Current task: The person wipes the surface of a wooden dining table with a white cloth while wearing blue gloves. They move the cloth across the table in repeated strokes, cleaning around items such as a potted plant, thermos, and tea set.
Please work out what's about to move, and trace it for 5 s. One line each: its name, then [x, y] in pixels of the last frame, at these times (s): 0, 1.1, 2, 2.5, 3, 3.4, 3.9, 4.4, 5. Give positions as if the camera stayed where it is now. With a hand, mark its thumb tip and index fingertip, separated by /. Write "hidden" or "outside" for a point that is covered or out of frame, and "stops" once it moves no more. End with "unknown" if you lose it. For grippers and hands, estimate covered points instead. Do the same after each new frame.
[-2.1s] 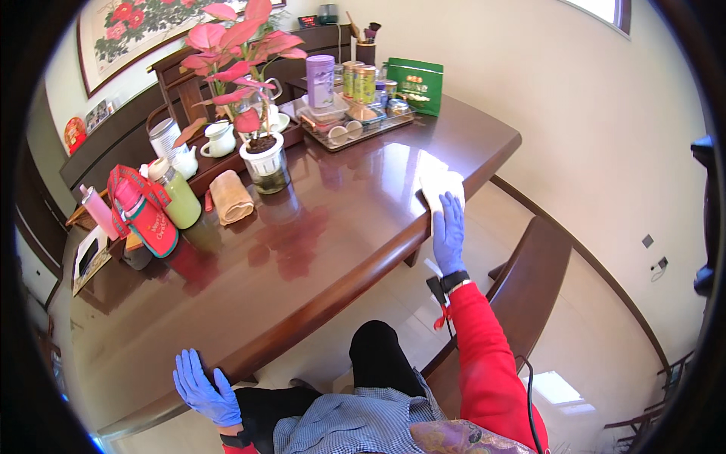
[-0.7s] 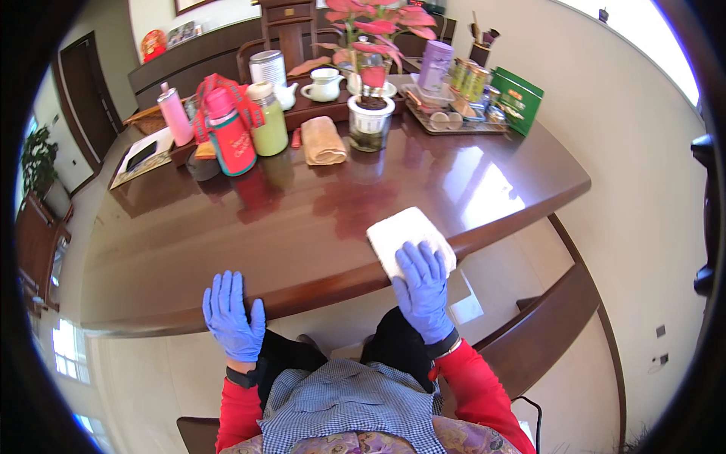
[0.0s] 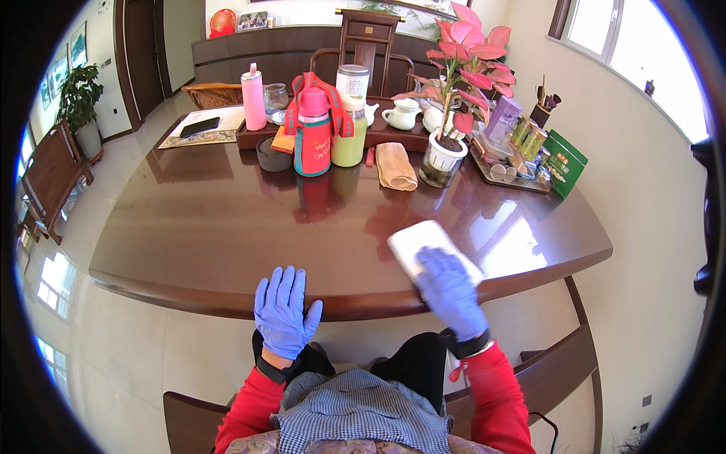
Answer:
white folded cloth: [432, 253] [411, 261] [400, 259] [509, 247] [394, 261] [504, 253] [412, 269] [489, 260] [476, 255]
left hand: [315, 302]/[299, 271] [311, 303]/[294, 272] [329, 301]/[314, 266] stops
right hand: [422, 279]/[423, 257] [398, 286]/[399, 263] [391, 283]/[390, 261] [495, 256]/[498, 241] [386, 288]/[384, 267] [491, 263]/[494, 248] [399, 297]/[402, 274] [477, 278]/[484, 264] [470, 267]/[473, 253]

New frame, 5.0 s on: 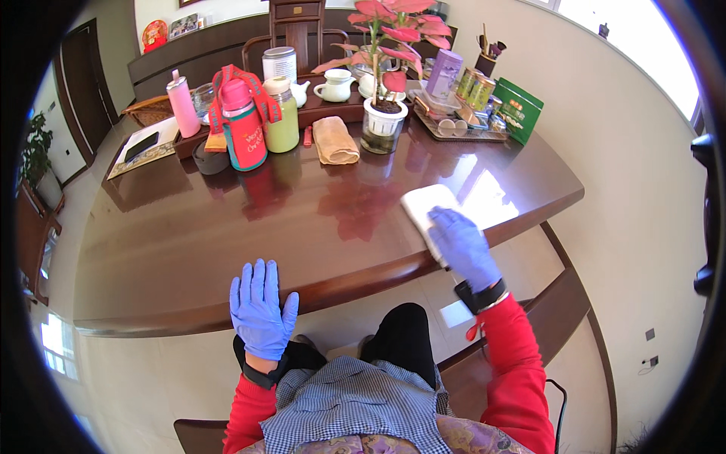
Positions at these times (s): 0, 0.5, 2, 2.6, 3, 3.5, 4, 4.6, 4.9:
white folded cloth: [436, 218] [331, 211] [459, 202] [439, 218] [446, 218] [441, 221] [434, 222] [478, 208] [456, 215]
left hand: [291, 294]/[269, 263] [294, 294]/[271, 262] [292, 293]/[270, 262] [284, 295]/[264, 263] [285, 294]/[263, 262] [327, 304]/[300, 259] [308, 306]/[302, 258] [298, 302]/[298, 257] [294, 299]/[299, 256]
right hand: [431, 231]/[432, 216] [335, 237]/[326, 222] [447, 217]/[446, 198] [432, 241]/[433, 220] [432, 238]/[435, 219] [429, 244]/[432, 223] [421, 246]/[425, 225] [466, 220]/[469, 206] [444, 231]/[446, 214]

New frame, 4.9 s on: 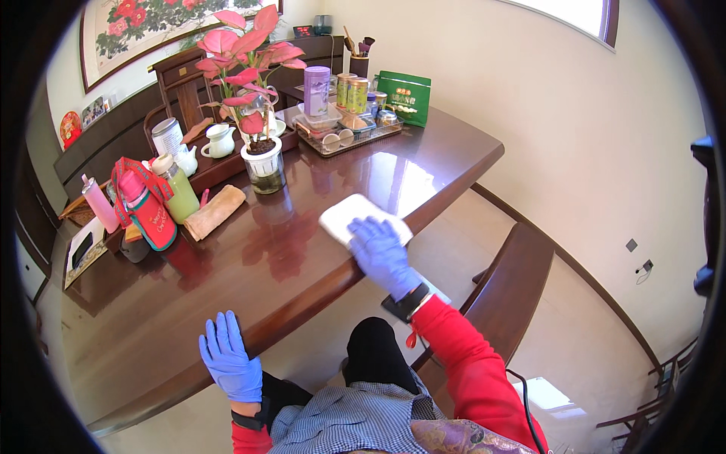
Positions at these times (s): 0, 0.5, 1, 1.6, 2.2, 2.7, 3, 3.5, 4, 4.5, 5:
white folded cloth: [361, 224] [375, 216] [440, 172] [420, 181] [376, 206] [440, 168] [396, 178] [390, 159] [363, 192] [418, 168] [386, 198]
left hand: [242, 352]/[227, 313] [240, 350]/[222, 322] [242, 356]/[217, 336] [232, 358]/[216, 333] [319, 314]/[302, 273] [320, 299]/[308, 260] stops
right hand: [353, 244]/[351, 227] [370, 236]/[367, 218] [440, 185]/[439, 175] [420, 198]/[415, 184] [379, 226]/[369, 212] [433, 178]/[430, 168] [400, 196]/[391, 184] [389, 172]/[383, 161] [371, 213]/[356, 198] [416, 183]/[411, 170] [390, 220]/[379, 203]

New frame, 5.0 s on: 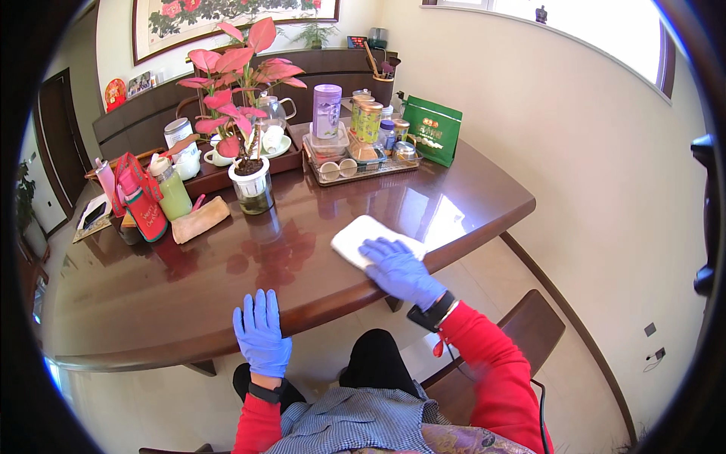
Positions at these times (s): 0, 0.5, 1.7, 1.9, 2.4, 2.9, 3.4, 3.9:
white folded cloth: [373, 244] [429, 223] [443, 206] [487, 201] [393, 222] [448, 193] [347, 221] [444, 194]
left hand: [277, 327]/[269, 292] [273, 330]/[267, 293] [264, 338]/[259, 303] [263, 336]/[259, 300] [345, 326]/[316, 281] [351, 302]/[325, 271] unknown
right hand: [371, 269]/[365, 248] [423, 241]/[421, 223] [446, 227]/[441, 211] [479, 210]/[478, 199] [396, 244]/[385, 228] [438, 202]/[435, 190] [358, 236]/[340, 225] [438, 205]/[434, 193]

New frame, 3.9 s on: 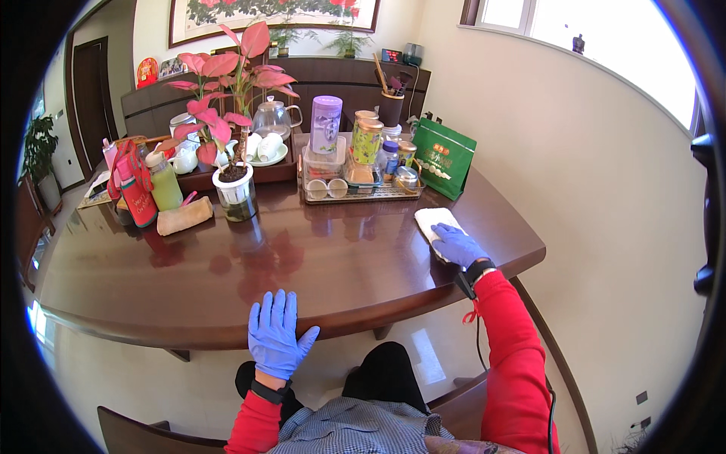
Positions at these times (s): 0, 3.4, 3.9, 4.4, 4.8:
white folded cloth: [442, 230] [440, 253] [418, 240] [367, 248] [429, 245]
right hand: [433, 242]/[433, 227] [466, 281]/[459, 233] [410, 263]/[412, 241] [363, 273]/[350, 254] [426, 268]/[421, 247]

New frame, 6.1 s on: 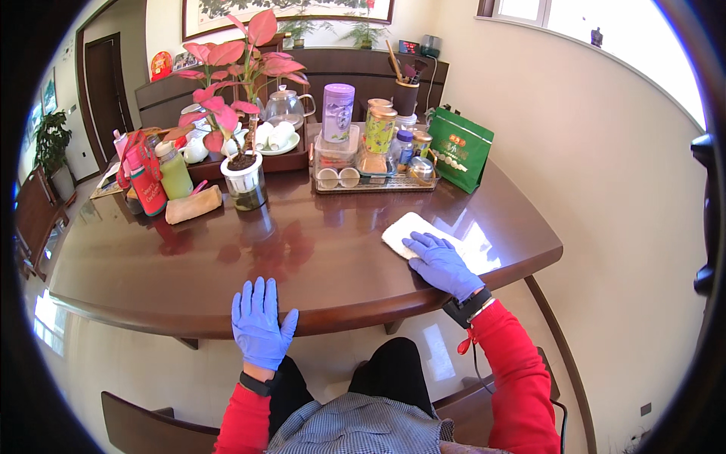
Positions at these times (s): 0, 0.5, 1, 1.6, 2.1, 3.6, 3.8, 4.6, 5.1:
white folded cloth: [419, 237] [416, 263] [386, 265] [400, 258] [407, 266] [407, 266] [407, 266] [407, 266] [398, 259]
right hand: [413, 262]/[406, 240] [419, 291]/[411, 268] [388, 293]/[378, 272] [394, 284]/[390, 260] [288, 374]/[293, 361] [282, 368]/[288, 364] [300, 362]/[309, 356] [291, 366]/[298, 360] [391, 296]/[387, 279]

